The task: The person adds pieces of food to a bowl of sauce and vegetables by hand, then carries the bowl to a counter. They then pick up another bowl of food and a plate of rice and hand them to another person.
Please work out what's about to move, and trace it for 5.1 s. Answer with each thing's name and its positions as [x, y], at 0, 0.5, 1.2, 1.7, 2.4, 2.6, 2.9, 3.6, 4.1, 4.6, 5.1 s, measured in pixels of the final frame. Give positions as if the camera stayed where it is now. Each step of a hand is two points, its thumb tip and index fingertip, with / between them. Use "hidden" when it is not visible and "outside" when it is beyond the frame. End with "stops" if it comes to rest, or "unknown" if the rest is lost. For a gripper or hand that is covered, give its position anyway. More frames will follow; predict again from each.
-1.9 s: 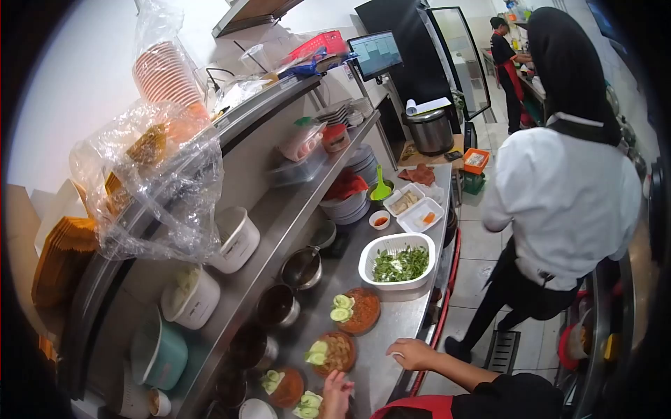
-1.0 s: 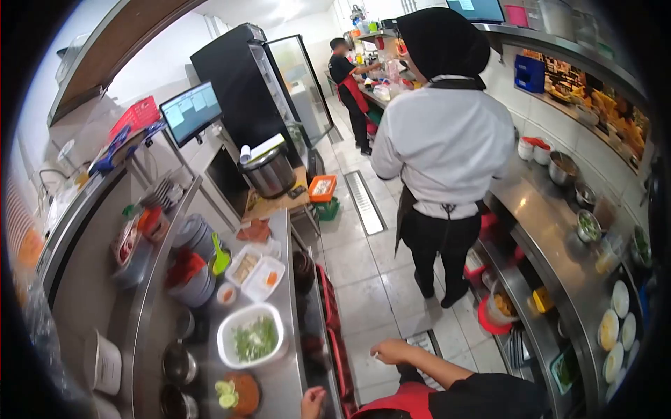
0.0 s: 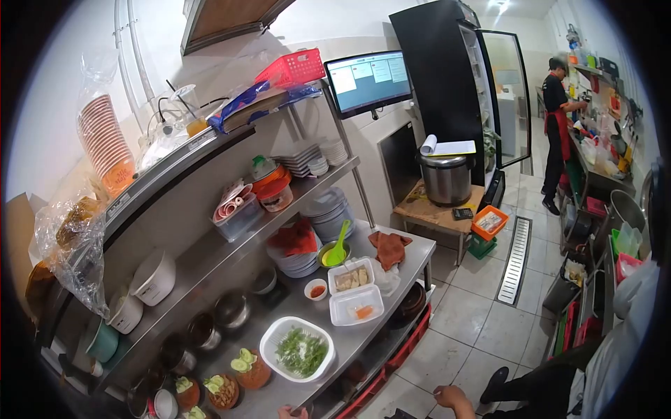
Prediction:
clay bowl of red sambal with cucumber slices: [252, 370] [252, 370] [252, 370] [252, 370] [252, 370] [252, 370] [252, 370] [252, 370] [252, 370] [215, 371] outside
left hand: [305, 412]/[300, 409] [305, 414]/[295, 404] [308, 415]/[299, 407] [308, 418]/[299, 407] [297, 416]/[291, 412] [296, 417]/[294, 412] [292, 417]/[289, 412] outside outside outside outside
right hand: [435, 397]/[435, 393] [421, 392]/[420, 387] outside [393, 378]/[393, 360] [424, 411]/[428, 402] [430, 410]/[432, 402] [440, 407]/[440, 401] [400, 397]/[400, 397] [255, 381]/[260, 380] [220, 380]/[223, 370] [136, 408]/[136, 408]

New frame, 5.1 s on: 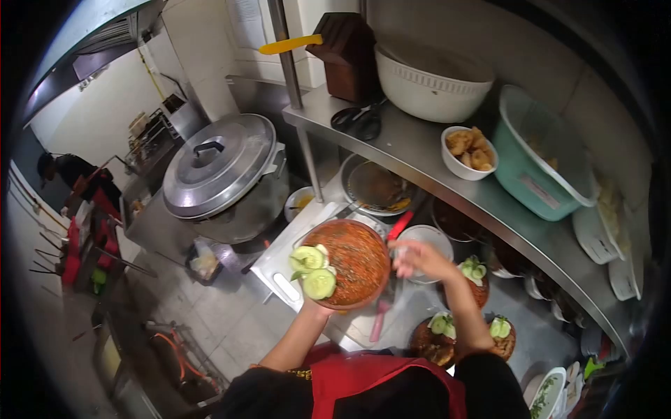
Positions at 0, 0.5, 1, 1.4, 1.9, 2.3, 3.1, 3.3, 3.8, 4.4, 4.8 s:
clay bowl of red sambal with cucumber slices: [342, 265] [274, 220] [299, 209] [304, 207] [300, 211] [301, 211] [304, 208] [303, 209] [304, 213] [306, 212] [301, 205]
brown piece of fried meat: hidden hidden hidden hidden hidden hidden hidden hidden hidden [369, 185] [337, 183]
left hand: [311, 261]/[336, 253] [240, 225]/[261, 212] [273, 206]/[288, 199] [278, 205]/[290, 199] [272, 210]/[286, 204] [270, 215]/[286, 205] [278, 210]/[290, 203] [275, 211]/[288, 203] [275, 214]/[290, 207] [275, 214]/[292, 205] [277, 207]/[289, 199]
right hand: [402, 255]/[393, 243] [380, 189]/[378, 185] [383, 181]/[384, 177] [330, 172]/[330, 166] [378, 190]/[378, 183] [380, 185]/[381, 182] [332, 179]/[335, 176] [371, 190]/[370, 181] [371, 191]/[370, 184] [368, 188]/[371, 183] [339, 188]/[340, 180]

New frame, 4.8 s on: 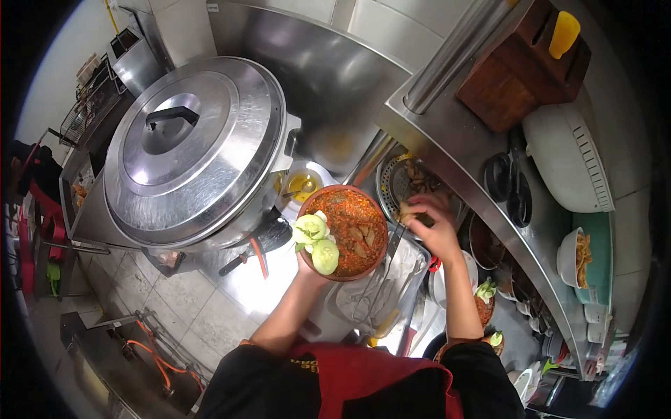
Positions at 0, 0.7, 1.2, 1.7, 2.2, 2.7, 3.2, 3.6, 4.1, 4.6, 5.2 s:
clay bowl of red sambal with cucumber slices: [341, 233] [336, 238] [343, 247] [341, 249] [341, 249] [337, 246] [340, 244] [340, 244] [332, 241] [340, 242] [333, 241]
left hand: [299, 230]/[321, 221] [285, 236]/[315, 224] [296, 241]/[315, 234] [290, 254]/[313, 241] [287, 251]/[311, 236] [292, 253]/[309, 232] [297, 237]/[314, 230] [292, 236]/[312, 228] [286, 237]/[307, 228] [295, 235]/[315, 226] [285, 236]/[303, 222]
right hand: [408, 224]/[411, 211] [441, 205]/[443, 189] [381, 262]/[383, 210] [369, 255]/[374, 215] [365, 273]/[357, 229] [425, 211]/[425, 207] [430, 208]/[433, 201] [400, 217]/[405, 204] [423, 209]/[425, 202] [381, 229]/[380, 203] [434, 198]/[439, 191]

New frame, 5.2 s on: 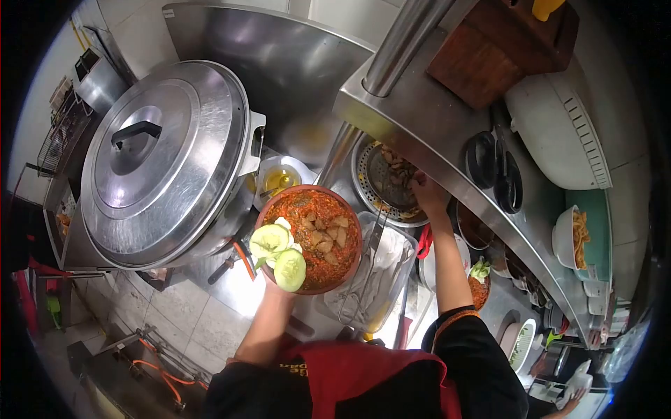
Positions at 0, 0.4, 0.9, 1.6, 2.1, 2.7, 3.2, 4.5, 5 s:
left hand: [257, 241]/[274, 224] [261, 238]/[281, 222] [258, 238]/[280, 223] [259, 241]/[284, 228] [261, 237]/[286, 219] [271, 235]/[285, 225] [269, 237]/[292, 225] [270, 234]/[288, 221] [272, 235]/[295, 223]
right hand: [415, 181]/[420, 173] [429, 188]/[430, 180] [406, 190]/[402, 178] [414, 189]/[410, 182] [414, 193]/[411, 177] [387, 206]/[385, 187] [410, 195]/[417, 178] [383, 199]/[374, 187] [413, 190]/[414, 183]

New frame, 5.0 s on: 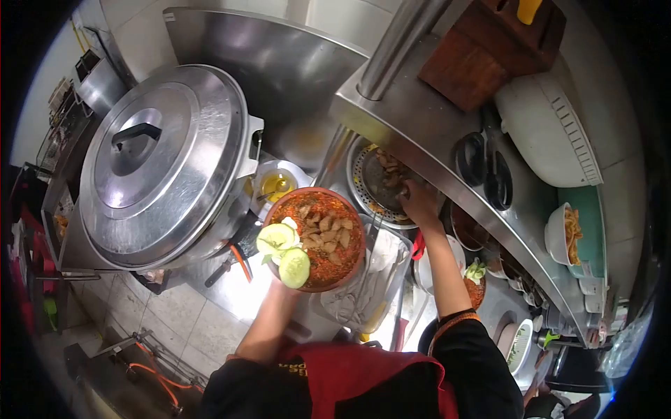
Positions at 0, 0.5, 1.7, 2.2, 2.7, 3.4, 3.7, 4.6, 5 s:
left hand: [271, 236]/[294, 224] [275, 238]/[293, 228] [260, 238]/[290, 222] [259, 242]/[290, 223] [262, 237]/[293, 222] [266, 236]/[292, 222] [264, 236]/[295, 220] [266, 239]/[290, 224] [254, 241]/[291, 223]
right hand: [409, 193]/[410, 186] [366, 228]/[369, 217] [411, 190]/[411, 183] [378, 211]/[375, 195] [386, 186]/[397, 179] [402, 197]/[404, 188] [390, 194]/[391, 182] [391, 186]/[391, 176] [396, 184]/[404, 172]

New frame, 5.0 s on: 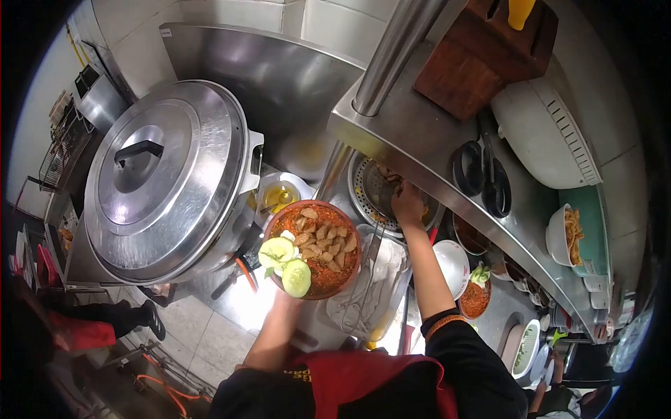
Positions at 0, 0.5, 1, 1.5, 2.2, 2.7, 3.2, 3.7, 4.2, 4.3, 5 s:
clay bowl of red sambal with cucumber slices: [311, 249] [314, 249] [325, 253] [385, 297] [459, 392] [478, 352] [491, 339] hidden hidden hidden hidden
left hand: [257, 254]/[293, 236] [270, 252]/[294, 237] [277, 257]/[302, 243] [360, 313]/[399, 302] [474, 378]/[476, 384] [493, 326]/[488, 328] [510, 315]/[506, 309] [533, 330]/[530, 324] [535, 328]/[533, 324] [535, 328]/[533, 324] [535, 344]/[534, 339]
right hand: [396, 192]/[403, 181] [392, 196]/[395, 185] [362, 245]/[356, 230] [428, 362]/[427, 354] [484, 403]/[478, 393] [493, 370]/[487, 364] [496, 385]/[493, 378] [503, 399]/[500, 395] [500, 393]/[498, 388] [501, 394]/[499, 388] [506, 390]/[504, 385]

